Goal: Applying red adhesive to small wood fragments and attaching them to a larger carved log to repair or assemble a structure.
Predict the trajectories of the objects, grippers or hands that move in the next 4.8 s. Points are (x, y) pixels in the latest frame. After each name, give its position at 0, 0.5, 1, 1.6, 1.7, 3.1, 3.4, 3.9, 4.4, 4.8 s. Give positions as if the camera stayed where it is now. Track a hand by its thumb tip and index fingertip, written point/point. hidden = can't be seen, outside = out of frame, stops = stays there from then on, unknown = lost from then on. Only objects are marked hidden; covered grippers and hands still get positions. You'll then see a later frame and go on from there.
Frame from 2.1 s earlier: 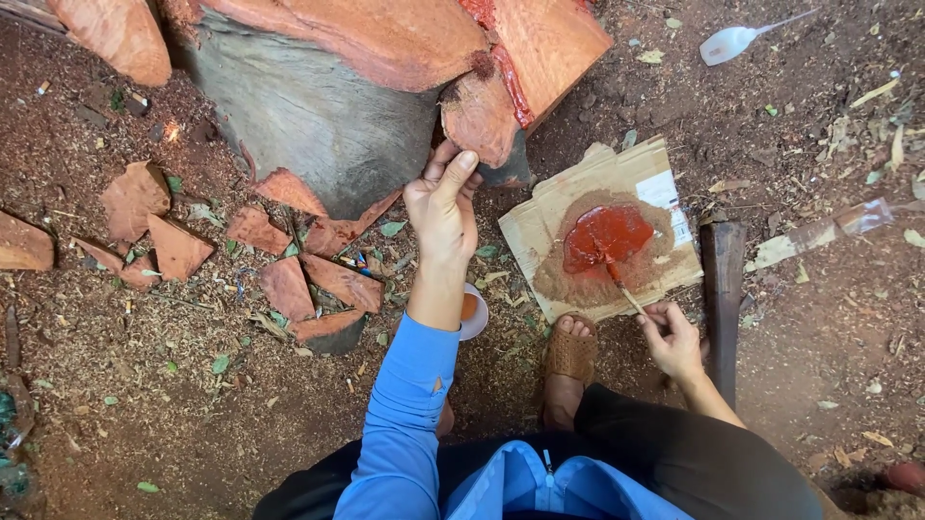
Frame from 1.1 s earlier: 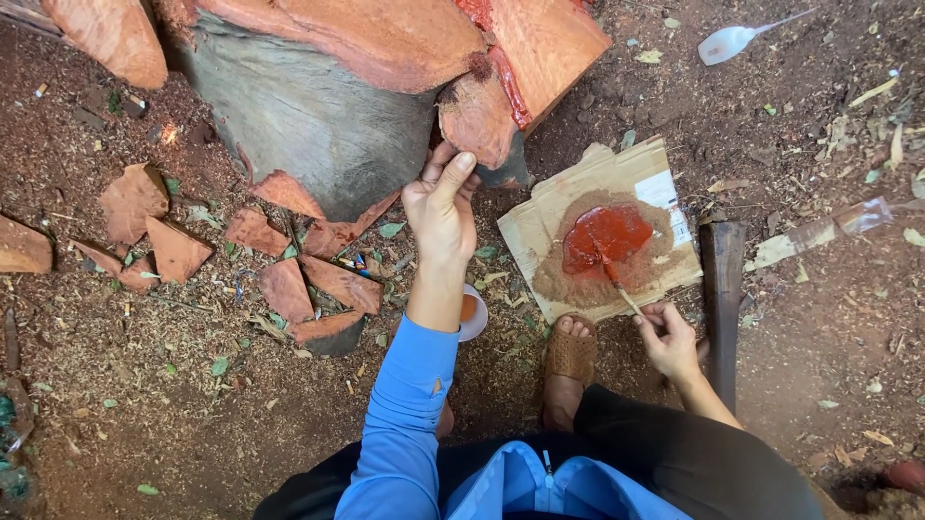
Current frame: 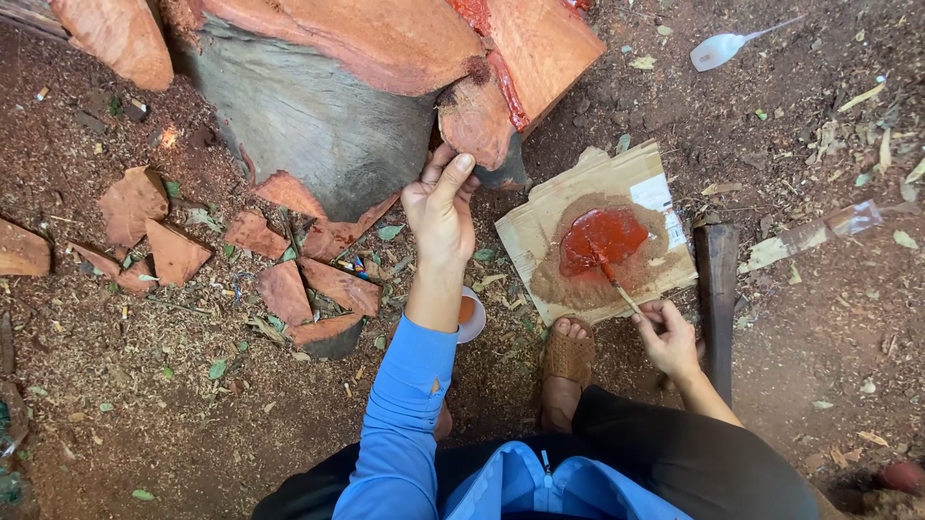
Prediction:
left hand: (466, 161)/(456, 150) (469, 162)/(458, 150) (466, 162)/(457, 150) (468, 159)/(458, 148) (467, 158)/(457, 146) (484, 153)/(477, 164) (506, 143)/(504, 164) (500, 155)/(498, 173) (481, 160)/(466, 153) (485, 160)/(475, 155)
right hand: (636, 318)/(639, 308) (635, 318)/(639, 310) (636, 318)/(640, 308) (633, 317)/(638, 308) (634, 317)/(639, 308) (640, 303)/(648, 294) (643, 301)/(650, 294) (641, 300)/(648, 294) (588, 296)/(590, 292) (579, 300)/(578, 293)

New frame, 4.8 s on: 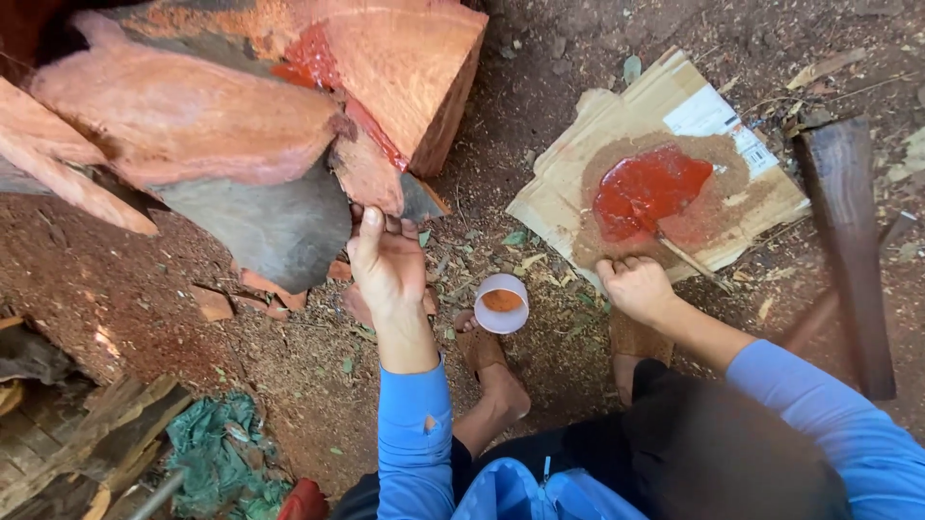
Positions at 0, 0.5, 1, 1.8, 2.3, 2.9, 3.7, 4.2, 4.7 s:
left hand: (372, 211)/(361, 208) (371, 214)/(362, 216) (367, 218)/(366, 204) (374, 219)/(372, 205) (364, 219)/(369, 206) (349, 226)/(347, 221) (374, 220)/(367, 255) (375, 224)/(368, 256) (382, 225)/(382, 217)
right hand: (611, 272)/(610, 265) (529, 213)/(534, 216) (408, 187)/(419, 186) (388, 212)/(387, 201) (386, 218)/(384, 203) (438, 201)/(429, 184) (445, 267)/(419, 174) (457, 248)/(421, 197) (830, 202)/(839, 190)

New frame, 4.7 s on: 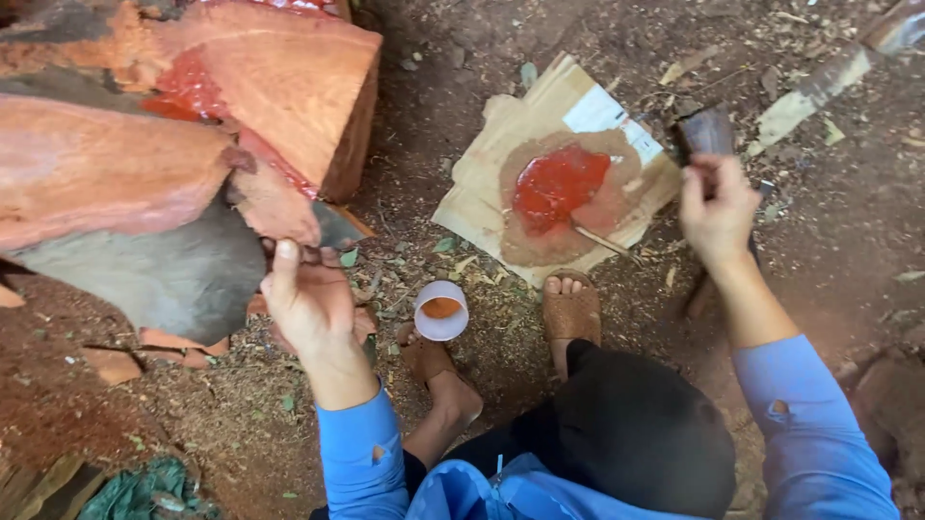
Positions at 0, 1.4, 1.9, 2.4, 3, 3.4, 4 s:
left hand: (285, 247)/(284, 239) (286, 259)/(281, 260) (285, 265)/(284, 255) (286, 264)/(288, 255) (292, 260)/(288, 254) (282, 265)/(278, 260) (296, 264)/(290, 259)
right hand: (693, 173)/(698, 161) (374, 211)/(379, 203) (321, 234)/(333, 223) (320, 261)/(314, 240) (320, 286)/(317, 237) (338, 283)/(319, 234) (483, 161)/(479, 155)

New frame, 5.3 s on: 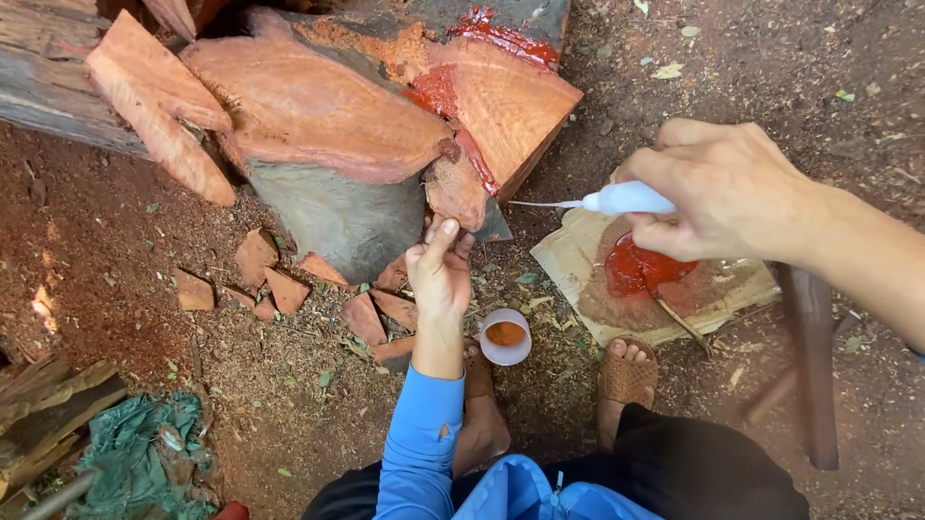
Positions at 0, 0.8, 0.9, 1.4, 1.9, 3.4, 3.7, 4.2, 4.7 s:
white glue bottle with thin nozzle: (633, 198) (632, 201) (679, 173) (767, 61) hidden (737, 54) stops
left hand: (446, 226)/(446, 222) (449, 229)/(446, 225) (451, 229)/(450, 225) (455, 219)/(453, 217) (451, 217)/(452, 216) (439, 222)/(435, 206) (436, 223)/(430, 206) stops
right hand: (643, 211)/(634, 179) (647, 218)/(629, 183) (689, 182)/(677, 153) (769, 62)/(779, 40) unknown

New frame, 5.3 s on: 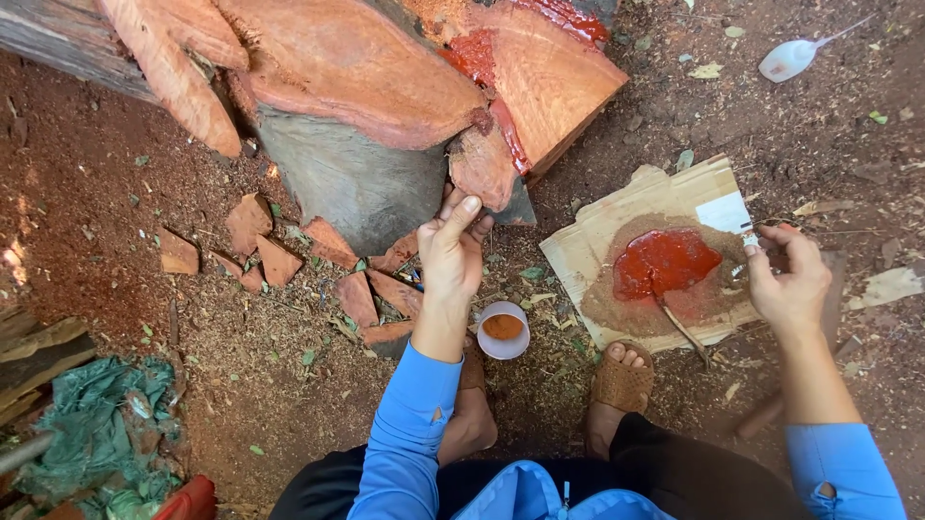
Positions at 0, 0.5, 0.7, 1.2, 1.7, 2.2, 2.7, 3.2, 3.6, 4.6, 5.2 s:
thin wooden mixing stick: (684, 331) (684, 331) (684, 331) (684, 331) (684, 331) (684, 331) (684, 331) (684, 331) (684, 331) (684, 331) (680, 312)
left hand: (467, 204)/(458, 187) (480, 207)/(477, 203) (478, 203)/(475, 206) (484, 204)/(476, 222) (499, 198)/(496, 206) (487, 208)/(488, 210) (485, 206)/(480, 209) (472, 208)/(464, 191) (468, 213)/(459, 194) (471, 211)/(463, 197) (473, 206)/(470, 199)
right hand: (757, 251)/(767, 233) (656, 323)/(655, 310) (610, 372)/(610, 363) (652, 336)/(658, 336) (629, 313)/(632, 315) (640, 307)/(636, 304) (656, 252)/(654, 250) (561, 192)/(568, 196) (526, 200)/(530, 195) (664, 383)/(672, 376) (695, 345)/(702, 336)

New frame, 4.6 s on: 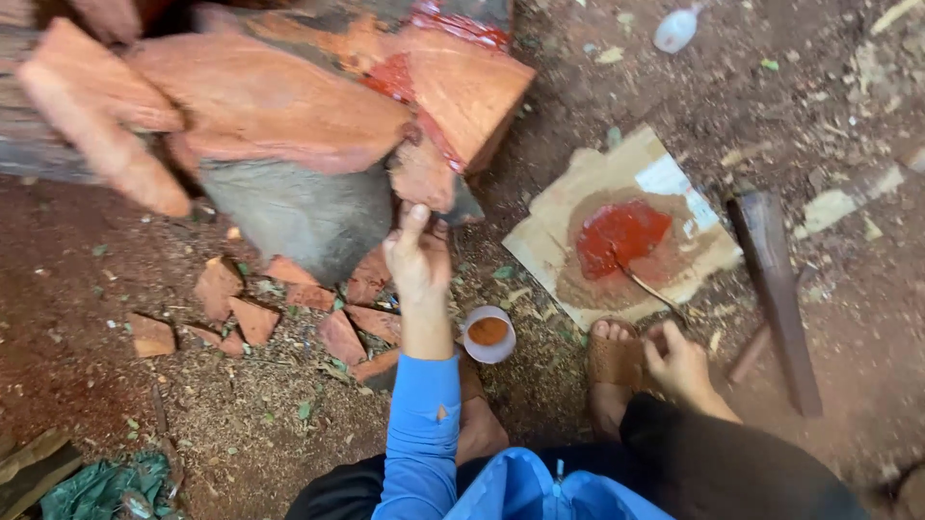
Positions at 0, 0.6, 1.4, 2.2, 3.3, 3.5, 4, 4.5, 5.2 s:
thin wooden mixing stick: (650, 292) (642, 275) (649, 274) (652, 277) (646, 281) (643, 292) (612, 298) stops
left hand: (421, 210)/(412, 200) (421, 203)/(418, 198) (430, 204)/(429, 201) (427, 203)/(431, 207) (445, 242)/(453, 242) (434, 301)/(437, 316) (408, 364)/(403, 355) (420, 339)/(417, 343) (397, 294)/(399, 292)
right hand: (645, 344)/(650, 335) (661, 298)/(664, 288) (668, 289)/(671, 275) (669, 285)/(673, 275) (671, 295)/(677, 283) (683, 294)/(693, 280) (693, 302)/(701, 285) (744, 322)/(747, 316) (777, 400)/(809, 392)

